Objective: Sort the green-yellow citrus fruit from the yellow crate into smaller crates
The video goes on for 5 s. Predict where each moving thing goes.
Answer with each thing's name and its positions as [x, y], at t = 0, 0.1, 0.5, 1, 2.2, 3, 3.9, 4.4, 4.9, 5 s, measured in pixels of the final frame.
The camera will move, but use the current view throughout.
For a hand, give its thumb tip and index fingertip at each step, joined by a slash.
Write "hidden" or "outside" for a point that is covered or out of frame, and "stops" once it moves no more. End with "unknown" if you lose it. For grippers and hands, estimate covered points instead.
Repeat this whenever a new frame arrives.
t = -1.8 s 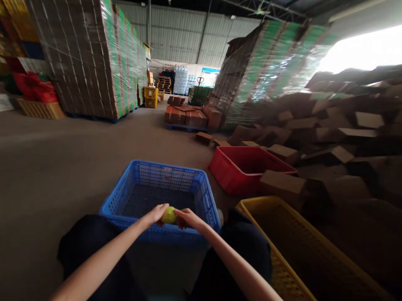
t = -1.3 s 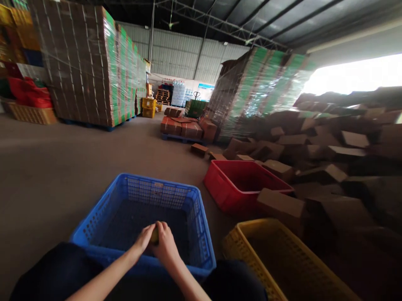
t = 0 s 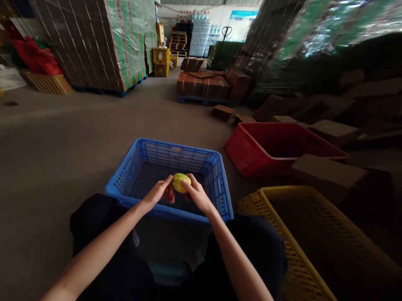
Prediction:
green-yellow citrus fruit: [181, 182] [181, 183] [182, 187] [186, 188] [188, 176] [180, 170] [183, 168] [184, 169] [186, 172] [185, 172]
left hand: [173, 173]/[172, 193] [172, 173]/[170, 193] [174, 179]/[171, 193] [178, 177]/[174, 188] [183, 178]/[182, 174] [171, 172]/[173, 163] [174, 167]/[172, 165] [174, 165]/[172, 165] [178, 169]/[175, 173] [179, 169]/[175, 174]
right hand: [182, 179]/[181, 181] [181, 181]/[180, 182] [184, 177]/[179, 187] [188, 174]/[181, 188] [187, 183]/[192, 170] [191, 173]/[191, 170] [194, 171]/[195, 168] [195, 172]/[194, 170] [196, 171]/[195, 176] [196, 171]/[195, 178]

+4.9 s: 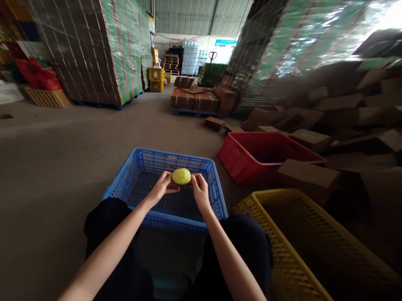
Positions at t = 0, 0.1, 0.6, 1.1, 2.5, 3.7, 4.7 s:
green-yellow citrus fruit: [182, 176] [181, 176] [183, 179] [183, 181] [188, 183] [188, 179] [190, 178]
left hand: [175, 173]/[171, 178] [175, 174]/[172, 179] [176, 174]/[174, 183] [176, 172]/[175, 185] [194, 197]/[188, 174] [186, 188]/[186, 168] [185, 188]/[185, 169]
right hand: [190, 175]/[190, 180] [191, 175]/[190, 182] [194, 176]/[191, 186] [195, 177]/[193, 192] [195, 171]/[186, 178] [192, 171]/[183, 181] [186, 177]/[185, 174]

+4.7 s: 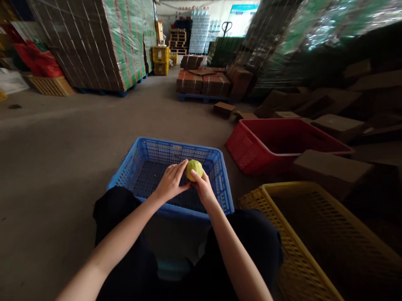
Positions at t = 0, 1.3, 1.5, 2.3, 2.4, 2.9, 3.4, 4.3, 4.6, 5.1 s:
green-yellow citrus fruit: [195, 171] [180, 178] [182, 176] [179, 174] [179, 175] [181, 176] [182, 177] [182, 178] [182, 178] [179, 186]
left hand: [189, 181]/[189, 161] [171, 174]/[174, 168] [177, 170]/[177, 169] [183, 180]/[177, 166] [184, 181]/[177, 168] [186, 183]/[178, 169] [186, 183]/[179, 170] [186, 184]/[180, 171] [188, 186]/[181, 170] [178, 173]/[179, 182]
right hand: [190, 170]/[190, 166] [174, 186]/[180, 168] [175, 186]/[184, 166] [186, 173]/[181, 166] [186, 173]/[180, 166] [187, 174]/[180, 164] [187, 178]/[182, 165] [185, 180]/[182, 167] [185, 174]/[181, 173] [179, 174]/[173, 183]

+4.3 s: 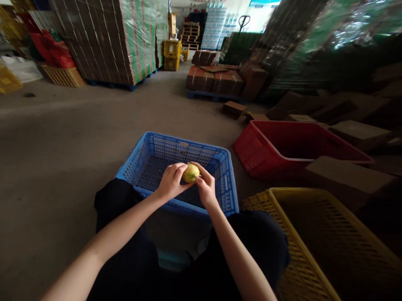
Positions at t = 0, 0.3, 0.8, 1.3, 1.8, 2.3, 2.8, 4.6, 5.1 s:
green-yellow citrus fruit: [191, 174] [190, 174] [187, 182] [192, 176] [194, 171] [191, 175] [191, 177] [190, 172] [192, 167]
left hand: [194, 180]/[189, 167] [196, 182]/[190, 166] [186, 169]/[186, 178] [185, 169]/[187, 169] [184, 172]/[185, 170] [181, 173]/[182, 172] [183, 168]/[181, 177] unknown
right hand: [194, 176]/[191, 163] [194, 170]/[189, 169] [187, 170]/[180, 178] [185, 178]/[188, 169] [187, 178]/[194, 166] [185, 182]/[190, 170] [195, 169]/[186, 177] [193, 166]/[186, 175] [199, 167]/[196, 159]

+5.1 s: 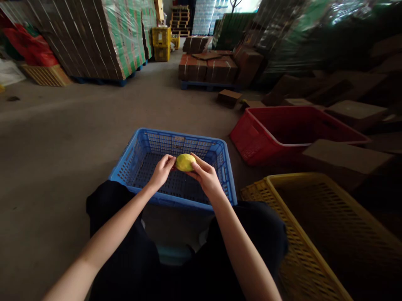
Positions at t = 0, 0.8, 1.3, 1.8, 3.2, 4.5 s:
left hand: [178, 157]/[175, 162] [177, 162]/[175, 160] [176, 162]/[174, 162] [177, 162]/[174, 165] [175, 158]/[171, 168] [178, 161]/[172, 171]
right hand: [192, 163]/[189, 154] [190, 171]/[192, 155] [190, 172]/[192, 156] [190, 166]/[189, 161] [191, 161]/[184, 182] [195, 158]/[185, 168]

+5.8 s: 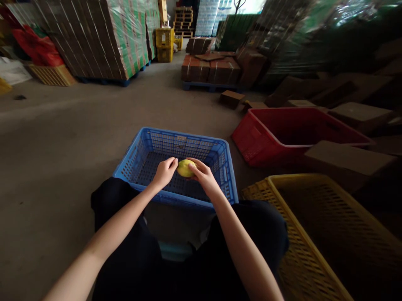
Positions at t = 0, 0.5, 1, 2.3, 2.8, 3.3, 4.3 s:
left hand: [180, 159]/[173, 169] [179, 158]/[174, 169] [178, 158]/[175, 171] [178, 159]/[184, 167] [179, 157]/[183, 157] [184, 165]/[183, 155] [179, 157]/[186, 163]
right hand: [188, 166]/[186, 160] [189, 162]/[183, 171] [188, 161]/[183, 169] [194, 163]/[187, 166] [188, 171]/[194, 156] [193, 160]/[190, 158] [183, 174]/[189, 157]

